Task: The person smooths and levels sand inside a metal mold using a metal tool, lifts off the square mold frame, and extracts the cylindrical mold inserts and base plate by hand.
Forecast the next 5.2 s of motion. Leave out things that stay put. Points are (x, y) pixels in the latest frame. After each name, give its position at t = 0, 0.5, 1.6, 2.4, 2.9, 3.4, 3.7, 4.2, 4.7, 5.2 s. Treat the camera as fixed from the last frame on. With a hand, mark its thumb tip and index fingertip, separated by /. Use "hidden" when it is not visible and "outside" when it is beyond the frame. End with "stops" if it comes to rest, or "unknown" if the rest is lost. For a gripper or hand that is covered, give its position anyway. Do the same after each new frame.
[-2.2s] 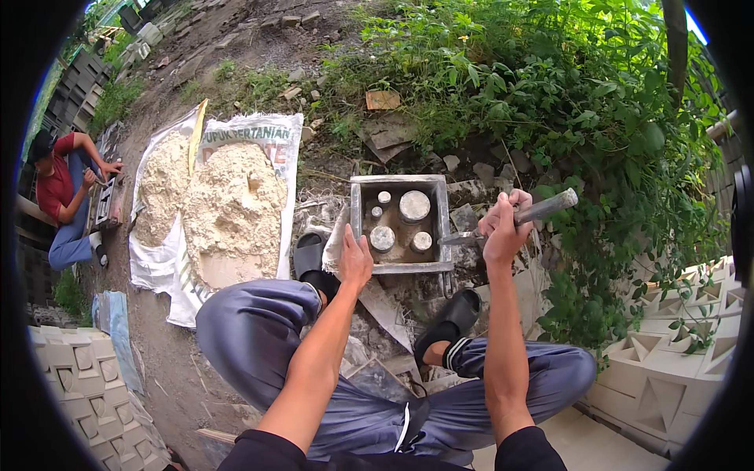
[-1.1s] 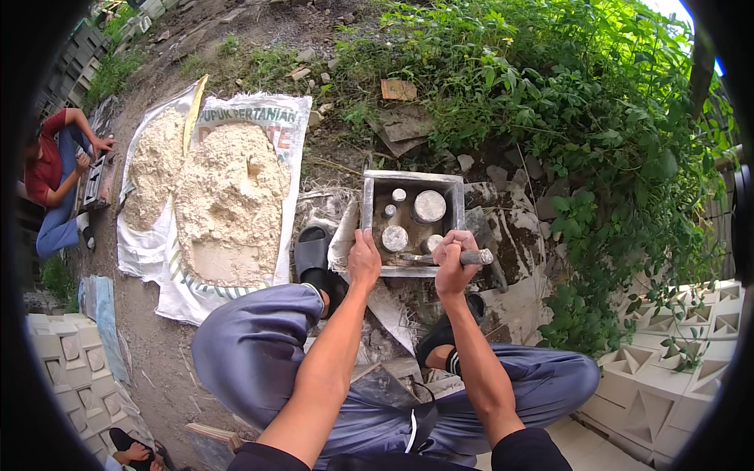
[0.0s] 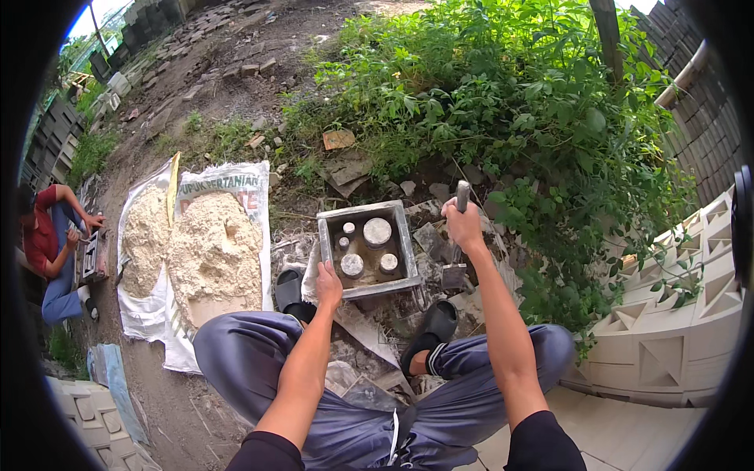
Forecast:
metal scraper tool with round handle: (461, 217) (469, 272) hidden (457, 288) stops
left hand: (330, 263)/(327, 267) (328, 263)/(316, 261) (329, 250)/(330, 256) (325, 252)/(337, 258) (307, 262)/(320, 263) (322, 251)/(326, 258) (327, 245)/(336, 248) (329, 247)/(341, 248) (319, 249)/(331, 253) unknown
right hand: (450, 208)/(446, 216) (459, 279)/(466, 273) (404, 236)/(401, 249) (402, 254)/(408, 269) (401, 239)/(388, 253) (413, 232)/(409, 248) (401, 230)/(404, 239) (410, 230)/(407, 235) (412, 225)/(412, 243) (416, 236)/(399, 248)

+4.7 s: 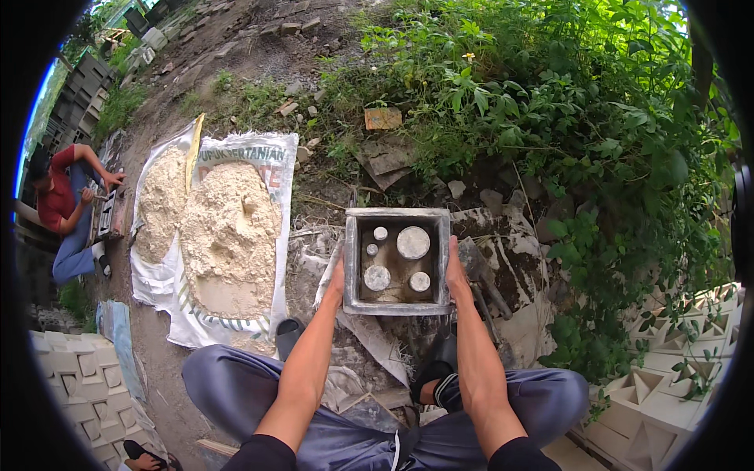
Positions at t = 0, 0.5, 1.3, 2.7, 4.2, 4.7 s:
square metal mold frame: (397, 260) (399, 264) (387, 238) (218, 286) (214, 292) (205, 293)
mold plate with upright cylinders: (397, 261) (397, 265) (383, 246) (218, 287) (214, 293) (209, 290)
thin metal cylinder insert: (372, 250) (372, 251) (338, 238) (195, 304) (193, 309) (186, 309)
right hand: (454, 235)/(450, 250) (457, 244)/(434, 253) (447, 233)/(432, 231) (229, 247)/(241, 255) (235, 277)/(228, 252) (228, 271)/(223, 256)

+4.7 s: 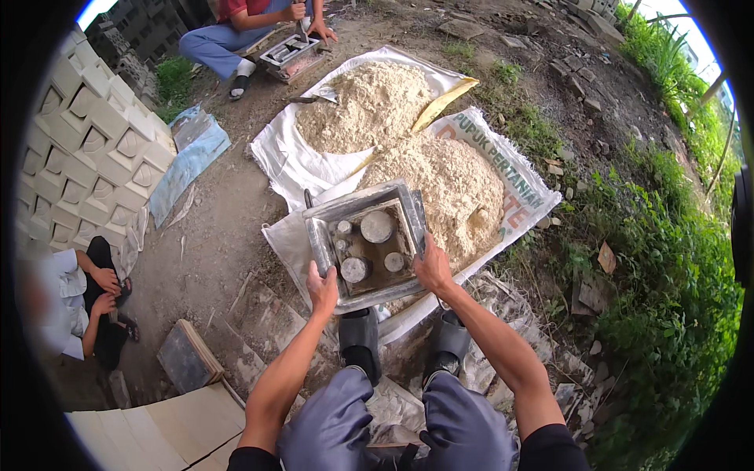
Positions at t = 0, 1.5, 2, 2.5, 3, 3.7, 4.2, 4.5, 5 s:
square metal mold frame: (366, 245) (523, 265) (536, 263) stops
mold plate with upright cylinders: (370, 248) (370, 248) (370, 248) (376, 238) (401, 216) stops
thin metal cylinder insert: (342, 246) (342, 246) (342, 246) (344, 239) (384, 222) (387, 230) (386, 226) (385, 232) (394, 197)
left hand: (334, 268)/(327, 266) (475, 253)/(468, 245) (350, 285)/(338, 259) (374, 275)/(359, 249) (413, 243)/(399, 223) (365, 227)/(360, 226) (376, 221)/(372, 207) (378, 226)/(369, 215) (381, 195)/(374, 193)
right hand: (420, 257)/(426, 240) (549, 290)/(568, 281) (407, 282)/(414, 254) (397, 264)/(404, 240) (442, 210)/(440, 189) (427, 265)/(430, 256) (402, 243)/(422, 214) (400, 249)/(420, 220) (415, 201)/(429, 200)

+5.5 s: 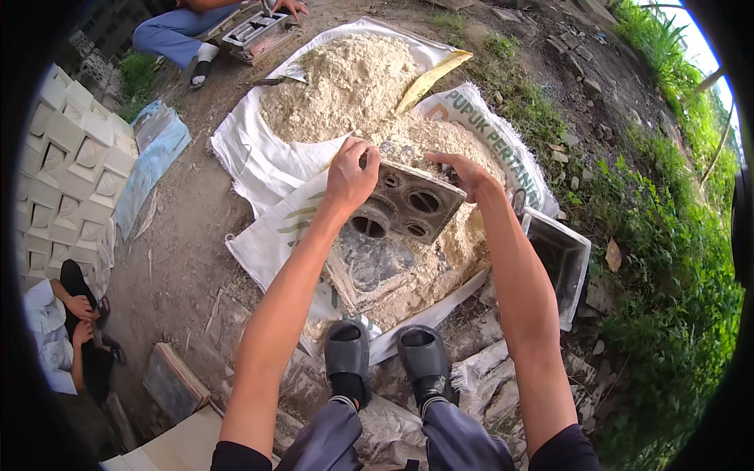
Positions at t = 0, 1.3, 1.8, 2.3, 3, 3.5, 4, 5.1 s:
mold plate with upright cylinders: (403, 204) (420, 187) (418, 190) (417, 193) (420, 193) (413, 169) (411, 232) (419, 239)
thin metal cylinder insert: hidden hidden hidden hidden hidden (414, 152) (399, 230) hidden
left hand: (375, 150)/(370, 146) (376, 150)/(365, 164) (374, 157)/(365, 173) (373, 159)/(365, 174) (386, 163)/(372, 185) (372, 183)/(366, 171) (357, 244)/(369, 230) (424, 248)/(419, 221)
right hand: (432, 156)/(432, 170) (451, 172)/(462, 172) (458, 180)/(458, 176) (457, 184)/(458, 208) (451, 196)/(456, 189) (461, 189)/(464, 177) (461, 258)/(456, 242) (446, 291)/(448, 279)

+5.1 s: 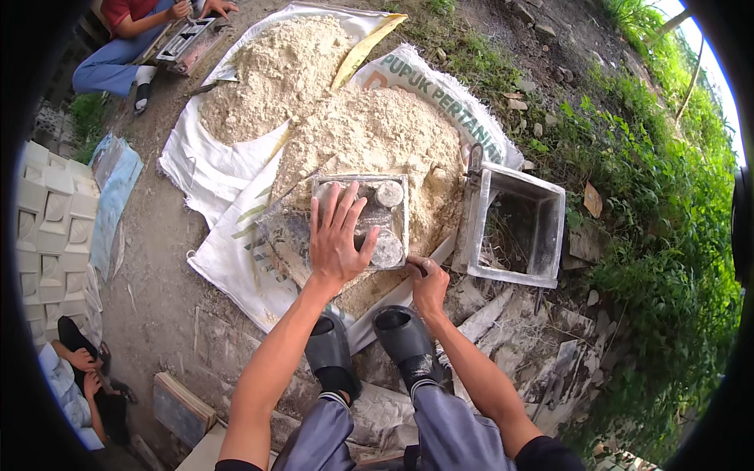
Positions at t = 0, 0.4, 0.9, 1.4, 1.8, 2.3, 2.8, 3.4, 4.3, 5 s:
mold plate with upright cylinders: (365, 220) (365, 223) (364, 222) (366, 223) (360, 225) (361, 226) (359, 222) (355, 202) (350, 206) (356, 205)
thin metal cylinder insert: hidden hidden hidden hidden (348, 268) (348, 264) (349, 262) (338, 214) hidden hidden
left hand: (373, 229)/(363, 201) (373, 230)/(362, 203) (371, 230)/(362, 202) (366, 229)/(358, 197) (346, 224)/(319, 191) (338, 234)/(308, 203) (337, 252)/(323, 235) (326, 204)/(309, 181) (312, 236)/(294, 232) (316, 229)/(315, 239)
right hand: (412, 267)/(412, 255) (409, 257)/(409, 255) (413, 248)/(413, 243) (416, 204)/(412, 199) (411, 186)/(411, 182) (423, 232)/(412, 208) (376, 262)/(380, 224) (362, 227)/(381, 187) (336, 241)/(339, 218) (353, 238)/(341, 225)

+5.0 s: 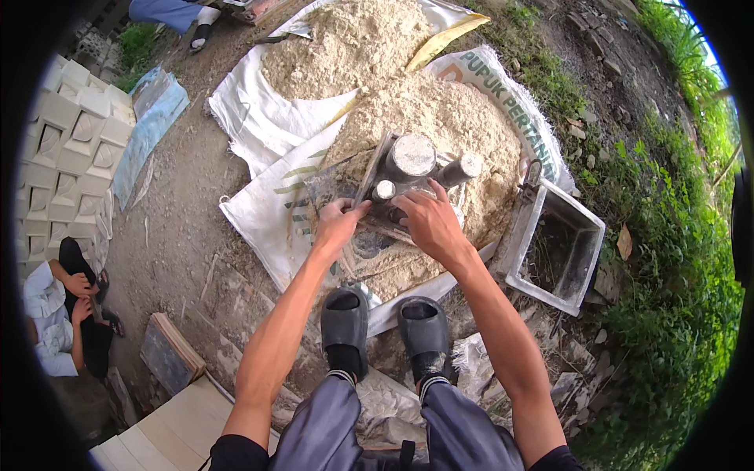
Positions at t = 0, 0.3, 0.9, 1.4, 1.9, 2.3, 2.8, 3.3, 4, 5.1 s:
thin metal cylinder insert: hidden (399, 210) (399, 208) (371, 234) (463, 251) (435, 180) (439, 186) (424, 189) (445, 186) (397, 268)
left hand: (367, 202)/(362, 211) (366, 202)/(360, 212) (371, 191)/(364, 203) (381, 170)/(374, 185) (381, 186)/(374, 196) (383, 189)/(390, 192) (388, 194)/(402, 201) (384, 205)/(392, 207) (375, 216)/(381, 223) (366, 225)/(357, 207)
right hand: (406, 220)/(398, 204) (397, 261)/(398, 247) (372, 229)/(383, 227) (360, 249)/(376, 255) (461, 258)/(444, 264) (425, 191)/(443, 167) (426, 194)/(444, 174) (416, 202)/(428, 178) (433, 193)/(449, 166) (397, 269)/(395, 280)

